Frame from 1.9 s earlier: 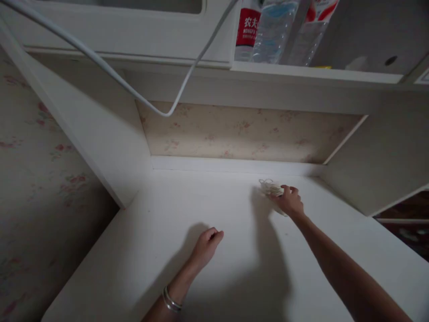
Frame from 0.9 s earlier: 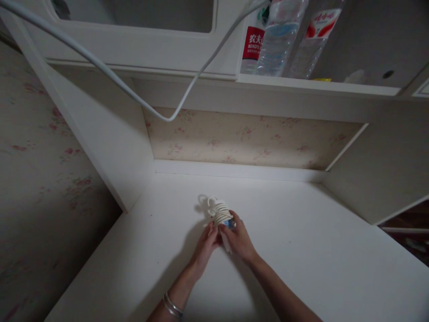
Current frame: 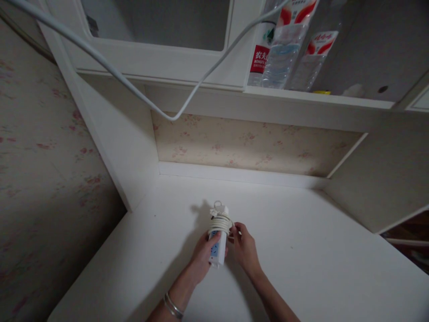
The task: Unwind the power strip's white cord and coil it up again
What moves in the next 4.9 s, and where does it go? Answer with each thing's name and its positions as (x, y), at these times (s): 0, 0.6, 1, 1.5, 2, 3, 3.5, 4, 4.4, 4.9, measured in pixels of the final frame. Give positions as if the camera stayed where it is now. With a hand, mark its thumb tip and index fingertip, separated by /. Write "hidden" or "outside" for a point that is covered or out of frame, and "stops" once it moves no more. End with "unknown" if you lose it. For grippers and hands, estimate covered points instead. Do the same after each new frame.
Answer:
white power strip with blue sockets and cord: (219, 240) (231, 248) (232, 255) (225, 245) (227, 247) (231, 266) (214, 240) (200, 253) (186, 257) (180, 238)
left hand: (222, 233)/(224, 233) (234, 253)/(233, 251) (234, 255)/(234, 254) (227, 241)/(229, 243) (230, 246)/(232, 248) (232, 265)/(231, 266) (217, 239)/(218, 242) (203, 253)/(204, 252) (187, 261)/(190, 256) (183, 235)/(184, 238)
right hand: (234, 227)/(231, 227) (243, 214)/(243, 216) (259, 202)/(257, 204) (273, 213)/(273, 217) (235, 237)/(229, 241) (253, 222)/(250, 221) (244, 225)/(239, 228) (255, 201)/(250, 201) (284, 207)/(283, 207) unknown

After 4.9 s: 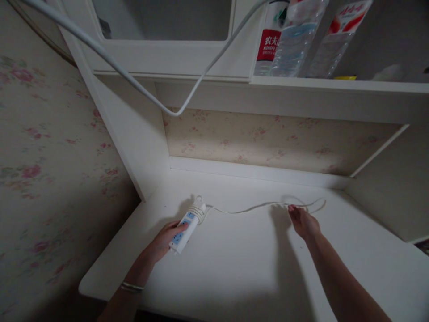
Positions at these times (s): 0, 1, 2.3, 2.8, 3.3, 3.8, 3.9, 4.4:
white power strip with blue sockets and cord: (187, 228) (197, 249) hidden (158, 218) (157, 218) (152, 223) stops
left hand: (189, 225)/(191, 228) (197, 256)/(199, 254) unknown

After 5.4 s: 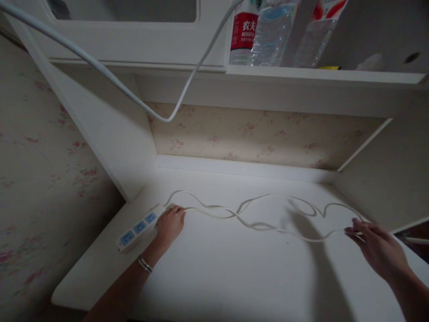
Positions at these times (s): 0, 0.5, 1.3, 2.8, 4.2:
white power strip with blue sockets and cord: (140, 227) (140, 226) (136, 215) (136, 211) (139, 209)
left hand: (184, 213)/(186, 212) (181, 213)/(181, 214) (177, 210)/(176, 205) (183, 219)/(186, 218) (208, 212)/(214, 212)

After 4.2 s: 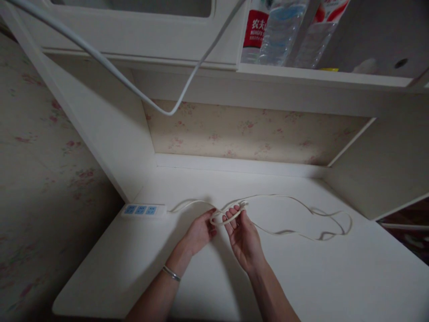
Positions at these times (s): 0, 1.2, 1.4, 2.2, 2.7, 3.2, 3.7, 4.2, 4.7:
left hand: (213, 210)/(217, 209) (208, 211)/(209, 205) (208, 212)/(208, 207) (212, 208)/(211, 210) (204, 204)/(205, 210) (198, 195)/(198, 201) (199, 196)/(201, 201) (233, 216)/(238, 207) (235, 207)/(241, 211)
right hand: (242, 211)/(235, 208) (231, 204)/(227, 212) (229, 205)/(227, 213) (221, 214)/(224, 199) (223, 235)/(221, 248) (293, 248)/(297, 264) unknown

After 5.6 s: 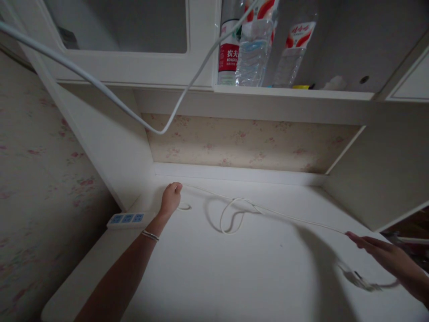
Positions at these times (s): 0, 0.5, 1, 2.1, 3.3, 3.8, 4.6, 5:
left hand: (183, 185)/(185, 186) (172, 187)/(174, 188) (192, 194)/(195, 199) (228, 248)/(227, 253) (213, 227)/(214, 222) (224, 228)/(223, 219) (198, 216)/(193, 206) (182, 217)/(180, 205)

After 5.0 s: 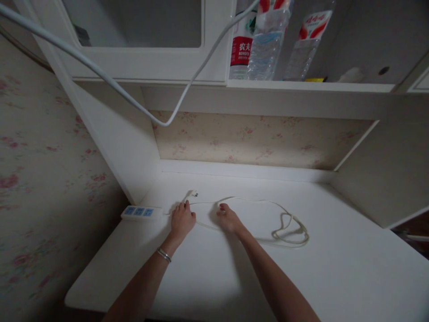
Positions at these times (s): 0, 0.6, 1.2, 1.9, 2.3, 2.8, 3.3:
white power strip with blue sockets and cord: (141, 212) (145, 213) (157, 219) (159, 219) (161, 219) (152, 219) (152, 221)
left hand: (190, 212)/(188, 201) (192, 214)/(192, 213) (204, 217)/(205, 221) (205, 213)/(204, 220) (209, 216)/(211, 213) (197, 209)/(201, 213) (217, 219)/(222, 208)
right hand: (219, 212)/(219, 205) (211, 214)/(210, 199) (207, 217)/(203, 212) (203, 220)/(198, 219) (218, 214)/(217, 216) (289, 204)/(288, 205) (263, 203)/(260, 207)

